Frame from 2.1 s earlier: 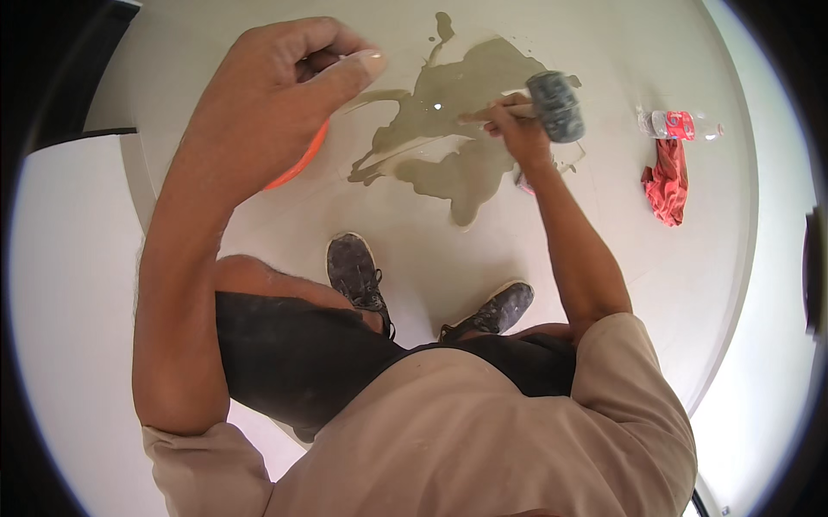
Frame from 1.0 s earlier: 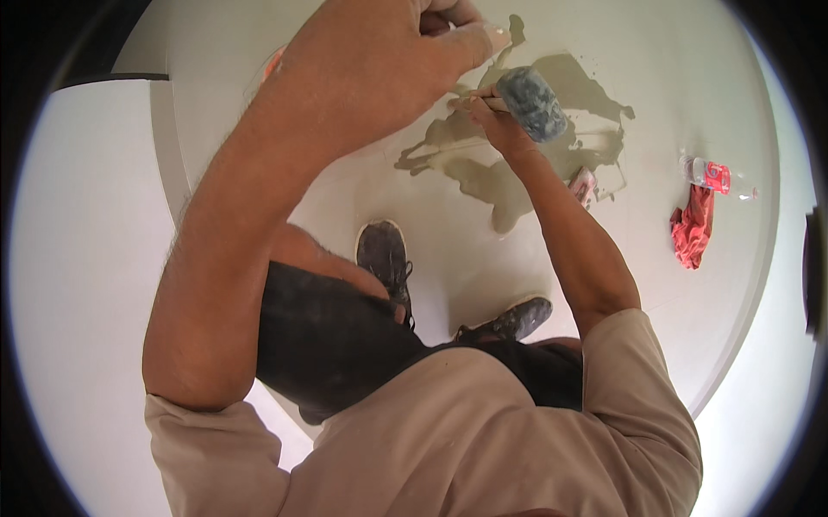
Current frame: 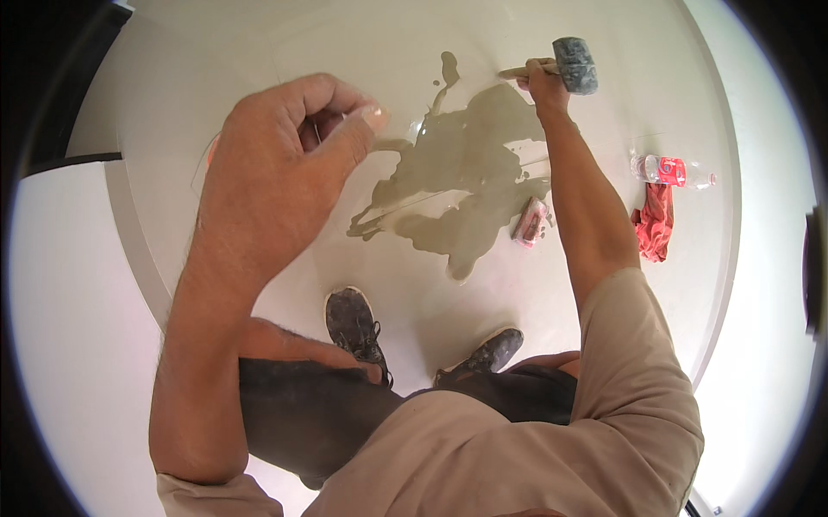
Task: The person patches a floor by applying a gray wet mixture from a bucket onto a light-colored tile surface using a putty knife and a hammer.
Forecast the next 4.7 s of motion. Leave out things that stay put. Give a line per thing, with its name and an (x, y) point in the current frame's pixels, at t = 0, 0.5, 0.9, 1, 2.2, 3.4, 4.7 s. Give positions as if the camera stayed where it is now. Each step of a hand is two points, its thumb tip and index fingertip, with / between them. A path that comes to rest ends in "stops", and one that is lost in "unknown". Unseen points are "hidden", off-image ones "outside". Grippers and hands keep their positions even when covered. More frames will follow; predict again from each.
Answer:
rubber mallet with wooden handle: (554, 69) (592, 95) (599, 104) (607, 111) (595, 160) (600, 174) (583, 272)
left hand: (372, 114)/(358, 117) (379, 113)/(370, 121) (403, 119)/(387, 125) (399, 125)/(383, 131) (405, 149)/(382, 138) (354, 108)/(335, 96) (229, 21)/(262, 45)
right hand: (529, 60)/(531, 63) (564, 78)/(565, 78) (576, 96)/(576, 98) (575, 88)/(574, 89) (563, 140)/(562, 139) (568, 143)/(567, 144) (347, 178)/(340, 172)

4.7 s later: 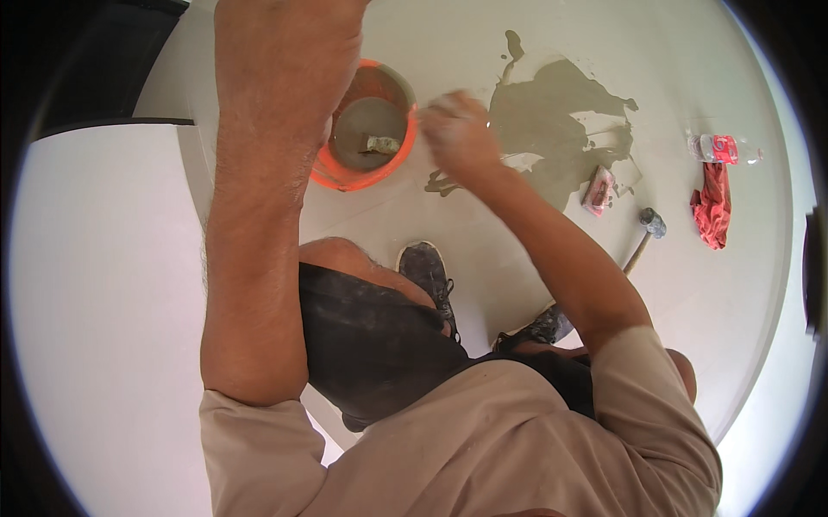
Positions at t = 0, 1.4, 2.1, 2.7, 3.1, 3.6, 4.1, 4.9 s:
putty knife with green handle: (380, 145) (632, 147) (628, 148) (605, 150) (585, 153) (568, 158) (537, 168) (547, 170)
left hand: outside outside outside outside outside outside outside (495, 13)/(474, 18)
right hand: (428, 127)/(422, 122) (631, 150)/(627, 146) (626, 137)/(625, 143) (601, 145)/(600, 148) (580, 151)/(579, 153) (558, 157)/(568, 155) (528, 174)/(537, 168) (526, 182)/(544, 160)

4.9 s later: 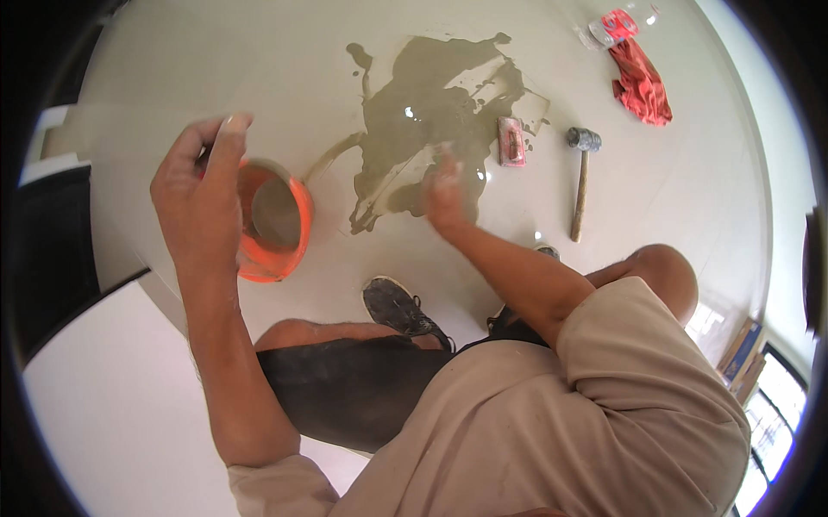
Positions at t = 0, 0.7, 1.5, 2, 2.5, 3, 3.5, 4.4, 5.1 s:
putty knife with green handle: (444, 156) (419, 138) (446, 113) (417, 149) (412, 121) (437, 147) (453, 113) (494, 80) (484, 60)
left hand: (246, 116)/(247, 122) (207, 155)/(212, 159) (205, 168)/(210, 171) (234, 153)/(237, 160) (226, 166)/(231, 169) (237, 149)/(241, 157) (245, 140)/(250, 146) (248, 143)/(252, 150) (255, 140)/(260, 150)
right hand: (432, 178)/(435, 150) (403, 159)/(420, 130) (429, 124)/(444, 111) (412, 163)/(423, 140) (398, 125)/(398, 125) (423, 157)/(425, 158) (450, 126)/(460, 115) (501, 90)/(505, 87) (488, 64)/(489, 60)

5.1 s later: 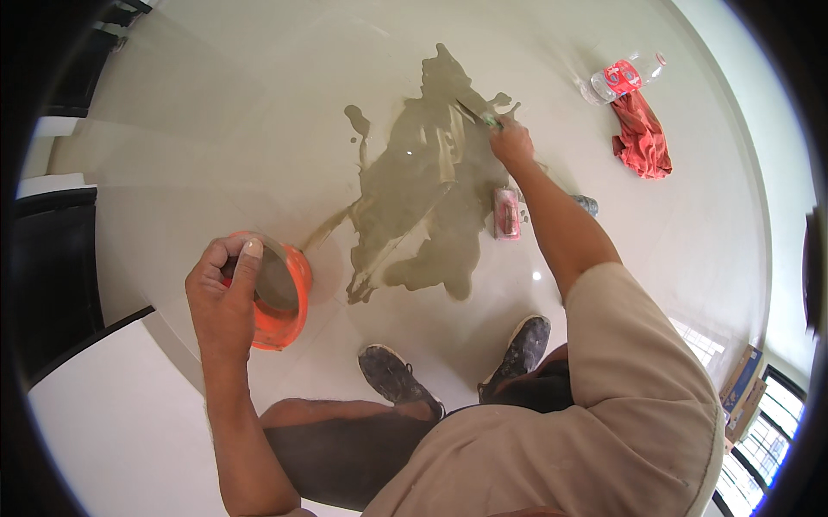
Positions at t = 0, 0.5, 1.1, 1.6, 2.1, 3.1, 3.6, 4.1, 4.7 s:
putty knife with green handle: (489, 120) (473, 101) (484, 147) (479, 127) (427, 159) (393, 232) (386, 287) (422, 261) (412, 254)
left hand: (252, 239)/(258, 244) (244, 254)/(251, 257) (241, 254)/(247, 259) (236, 279)/(241, 279) (192, 311)/(201, 308) (246, 291)/(252, 302) (280, 262)/(278, 277) (268, 263)/(268, 273) (329, 280)/(318, 290)
right hand: (493, 126)/(495, 119) (484, 110)/(484, 104) (489, 158)/(495, 152) (494, 131)/(487, 121) (426, 172)/(416, 166) (407, 246)/(409, 238) (385, 307)/(390, 289) (419, 288)/(427, 283) (401, 271)/(404, 260)

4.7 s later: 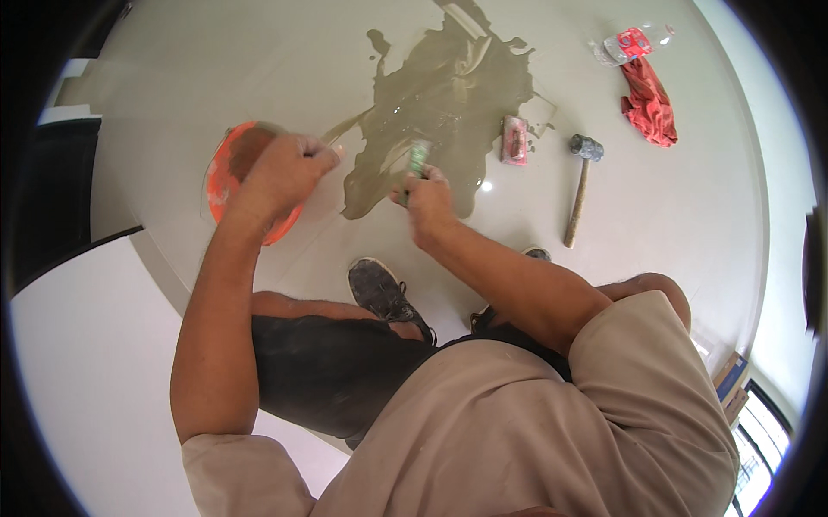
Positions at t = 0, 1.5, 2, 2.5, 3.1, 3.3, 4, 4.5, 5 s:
rubber mallet with wooden handle: (582, 177) (588, 22) (504, 38) (510, 44) (501, 53) (514, 49) (390, 72) (389, 99) (381, 137)
putty knife with green handle: (418, 159) (257, 77) (249, 85) (250, 93) (252, 100) (261, 89) (236, 103) (244, 95) (264, 86)
left hand: (337, 144)/(322, 162) (278, 89)/(279, 116) (269, 102)/(272, 131) (269, 104)/(271, 132) (273, 116)/(273, 142) (283, 106)/(282, 133) (253, 115)/(253, 149) (262, 106)/(263, 132) (283, 109)/(284, 129)
right hand: (405, 172)/(409, 166) (583, 9)/(581, 14) (489, 36)/(494, 39) (499, 42)/(496, 45) (485, 49)/(485, 54) (503, 44)/(502, 46) (360, 69)/(358, 72) (351, 105)/(348, 105) (353, 138)/(351, 143)

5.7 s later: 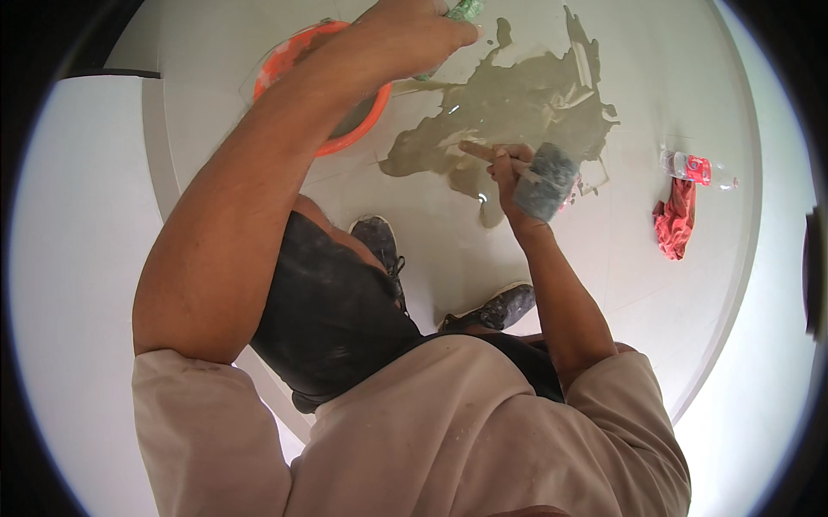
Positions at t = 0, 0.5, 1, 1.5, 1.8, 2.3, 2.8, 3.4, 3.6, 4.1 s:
rubber mallet with wooden handle: (524, 169) (514, 159) (529, 160) (618, 203) (635, 205) (629, 204) (612, 209) (613, 213) (616, 212) (619, 217)
putty knife with green handle: (466, 10) (465, 17) (471, 17) (465, 15) (466, 15) (469, 17) (479, 17) outside outside (439, 14)
pink scrub brush: (569, 196) (569, 196) (569, 196) (572, 207) (575, 229) stops
left hand: (471, 30)/(440, 46) (467, 35)/(439, 50) (477, 39)/(444, 54) (469, 40)/(437, 55) (470, 40)/(442, 57) (472, 42)/(443, 60) (481, 46)/(450, 60) (412, 15)/(395, 37) (402, 13)/(387, 39) (446, 42)/(425, 55)
right hand: (495, 153)/(494, 153) (491, 145)/(490, 148) (503, 145)/(506, 142) (609, 192)/(606, 194) (629, 188)/(623, 188) (626, 184)/(622, 184) (608, 191)/(604, 190) (605, 195)/(603, 197) (614, 196)/(611, 195) (613, 195)/(613, 192)

